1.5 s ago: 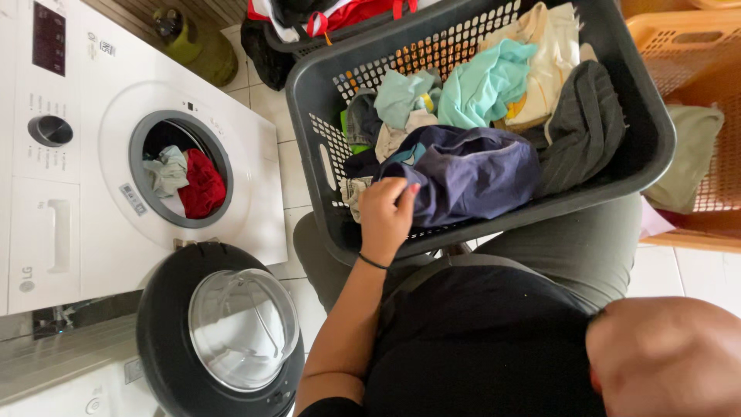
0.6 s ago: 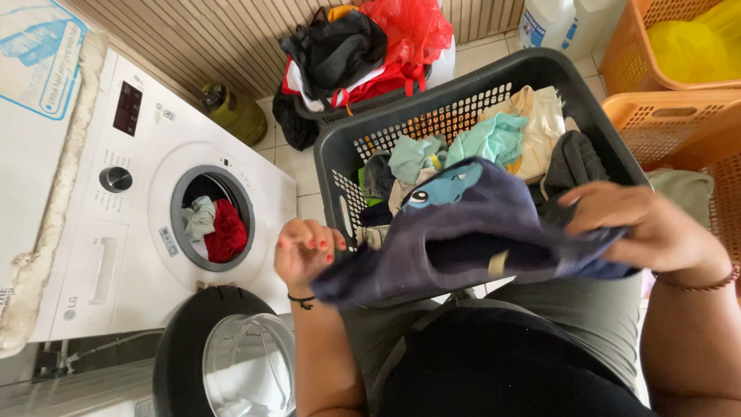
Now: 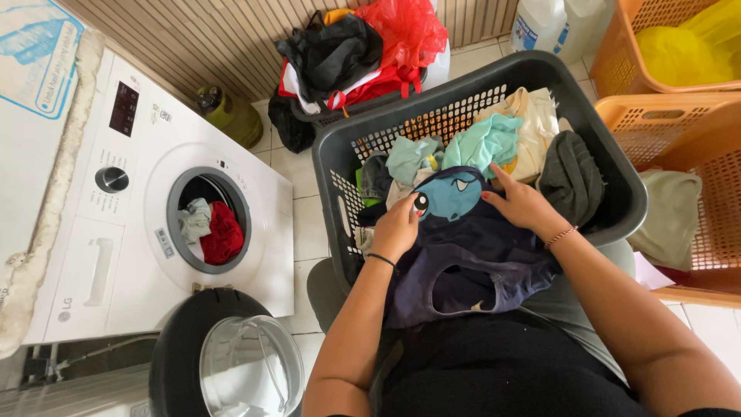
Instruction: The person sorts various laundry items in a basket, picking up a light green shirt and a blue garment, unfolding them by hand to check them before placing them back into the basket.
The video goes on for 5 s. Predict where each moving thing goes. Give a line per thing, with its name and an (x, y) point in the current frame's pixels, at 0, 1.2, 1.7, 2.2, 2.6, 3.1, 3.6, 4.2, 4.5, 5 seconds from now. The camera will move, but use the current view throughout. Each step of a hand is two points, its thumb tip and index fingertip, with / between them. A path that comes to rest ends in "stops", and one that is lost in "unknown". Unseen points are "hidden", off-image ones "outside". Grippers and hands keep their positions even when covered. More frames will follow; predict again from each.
navy shirt with blue cartoon print: (463, 249) (479, 273) (513, 258) (472, 183) (467, 158) (455, 205) (456, 203) (461, 215) (459, 209) (447, 241)
left hand: (417, 212)/(415, 193) (448, 265)/(452, 260) (378, 237)/(391, 241) (345, 133)/(343, 131) (378, 233)/(366, 222) (406, 284)/(403, 273) (379, 278)/(374, 271) (407, 277)/(397, 264) (425, 241)/(416, 236) (413, 214)/(418, 178)
right hand: (487, 193)/(493, 166) (572, 267)/(571, 269) (655, 319)/(623, 280) (551, 120)/(573, 87) (567, 209)/(581, 172) (544, 261)/(538, 243) (561, 244)/(566, 236) (536, 177)/(535, 176) (512, 147)/(521, 139) (466, 249)/(471, 240)

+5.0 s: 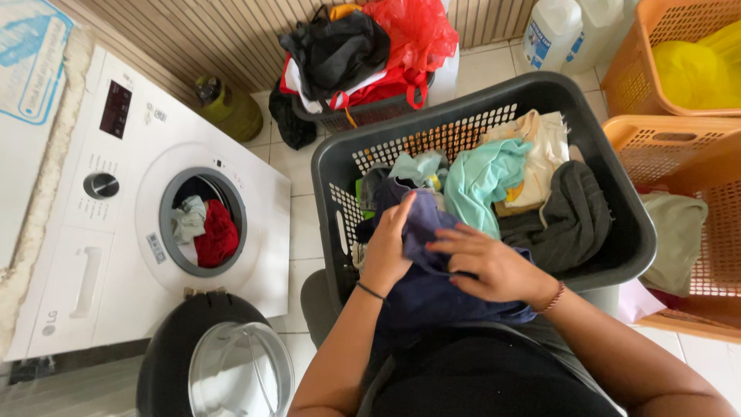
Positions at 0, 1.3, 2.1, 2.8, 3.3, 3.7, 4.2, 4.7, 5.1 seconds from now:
navy shirt with blue cartoon print: (438, 269) (434, 283) (440, 288) (443, 221) (449, 217) (444, 229) (445, 254) (440, 254) (439, 249)
left hand: (404, 236)/(410, 200) (398, 252)/(402, 236) (423, 280)/(420, 263) (380, 301)/(385, 282) (400, 274)/(395, 255) (345, 269)/(351, 260) (435, 295)/(428, 247) (433, 282)/(419, 236) (444, 286)/(406, 234)
right hand: (458, 279)/(463, 270) (488, 303)/(476, 299) (458, 309)/(443, 249) (517, 252)/(506, 223) (500, 173)/(512, 165) (553, 177)/(550, 177) (478, 280)/(455, 227) (451, 254)/(448, 248) (478, 231)/(474, 228)

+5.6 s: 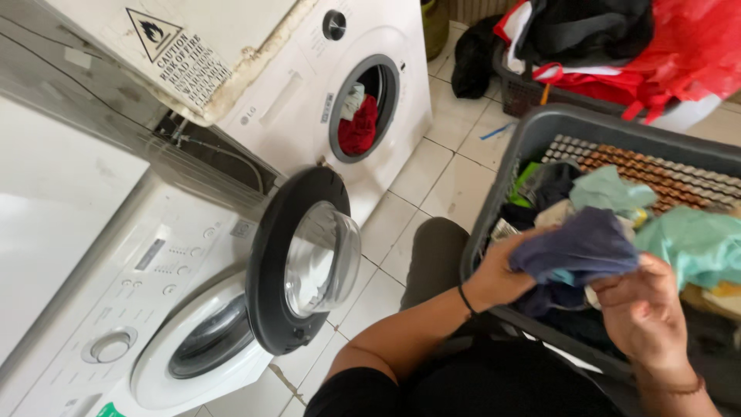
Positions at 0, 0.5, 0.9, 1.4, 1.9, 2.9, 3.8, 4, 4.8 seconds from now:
navy shirt with blue cartoon print: (573, 253) (447, 167) hidden hidden hidden hidden hidden hidden hidden
mint green shirt: (692, 243) (692, 243) (692, 243) (692, 243) (692, 243) (656, 277) (629, 319) (628, 365) (620, 272)
dark gray laundry basket: (625, 243) (577, 210) (570, 200) (633, 234) (716, 286) (720, 298) stops
left hand: (546, 269)/(548, 230) (442, 169)/(443, 167) (377, 96)/(362, 111) (470, 150)/(462, 141) (511, 243)/(511, 193) (605, 265)/(603, 229) (583, 280)/(586, 277) (582, 262)/(593, 270) (545, 234)/(545, 227)
right hand: (636, 301)/(634, 268) (532, 281)/(522, 268) (529, 271)/(525, 261) (545, 296)/(539, 285) outside/(685, 384) (629, 292)/(633, 277) outside outside outside

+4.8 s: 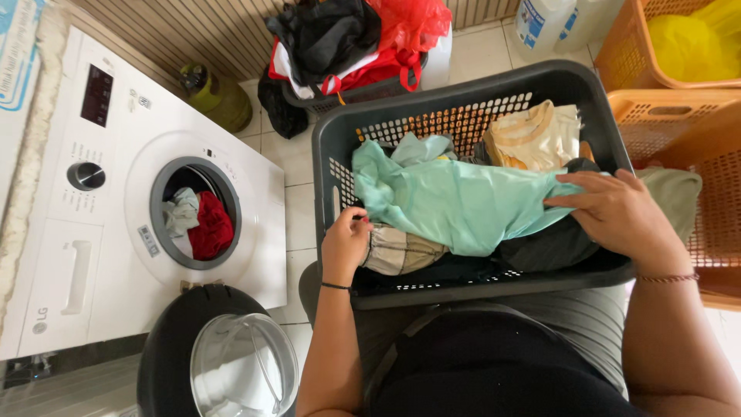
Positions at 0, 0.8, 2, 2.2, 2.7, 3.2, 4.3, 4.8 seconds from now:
mint green shirt: (457, 199) (518, 185) (462, 197) (464, 202) (437, 197) (429, 199) (427, 199) (423, 200)
left hand: (366, 223)/(365, 216) (343, 200)/(351, 191) (447, 251)/(438, 223) (451, 239)/(443, 217) (425, 196)/(431, 198) (433, 207)/(433, 197) (409, 204)/(410, 193) (417, 210)/(411, 191)
right hand: (573, 208)/(550, 199) (734, 198)/(711, 199) (554, 198)/(563, 186) (543, 179)/(554, 165) (479, 180)/(472, 183) (486, 177)/(482, 180) (464, 202)/(464, 195) (466, 195)/(460, 192)

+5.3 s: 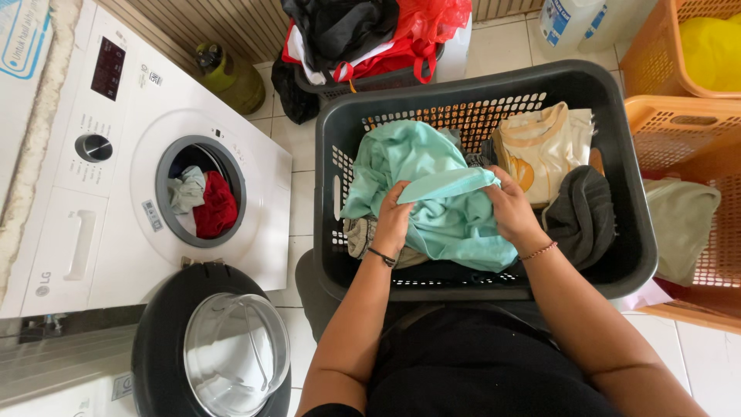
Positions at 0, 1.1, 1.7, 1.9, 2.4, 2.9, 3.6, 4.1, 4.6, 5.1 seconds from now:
mint green shirt: (428, 195) (448, 196) (460, 223) (452, 220) (455, 217) (457, 207) (455, 215) stops
left hand: (417, 196)/(420, 188) (355, 162)/(355, 141) (410, 184)/(394, 170) (452, 220)/(430, 218) (429, 214)/(425, 215) (343, 190)/(343, 200) (441, 197)/(442, 191) (439, 197)/(440, 195) (433, 213)/(428, 213) (452, 218)/(443, 180)
right hand: (483, 181)/(475, 178) (542, 188)/(547, 159) (489, 176)/(494, 149) (472, 200)/(479, 197) (467, 214)/(472, 215) (597, 166)/(597, 175) (493, 191)/(491, 184) (479, 214)/(476, 208) (485, 208)/(487, 204) (469, 207)/(470, 204)

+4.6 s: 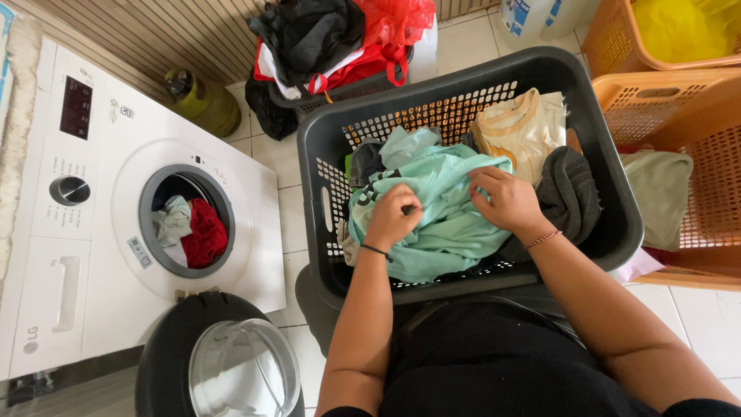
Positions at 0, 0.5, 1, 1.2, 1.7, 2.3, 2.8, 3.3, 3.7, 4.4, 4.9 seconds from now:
left hand: (421, 208)/(416, 208) (441, 210)/(427, 174) (441, 204)/(421, 175) (440, 200)/(439, 186) (426, 199)/(425, 192) (433, 204)/(436, 200) (432, 207)/(433, 202) (445, 208)/(445, 194) (427, 193)/(428, 192) (423, 190)/(425, 186) (424, 190)/(421, 188)
right hand: (471, 196)/(473, 191) (456, 197)/(457, 194) (469, 194)/(472, 190) (457, 195)/(463, 187) (507, 156)/(505, 159) (464, 191)/(463, 178) (527, 145)/(526, 145) (484, 190)/(480, 190) (475, 200)/(473, 200) (461, 198)/(464, 187) (463, 199)/(465, 195)

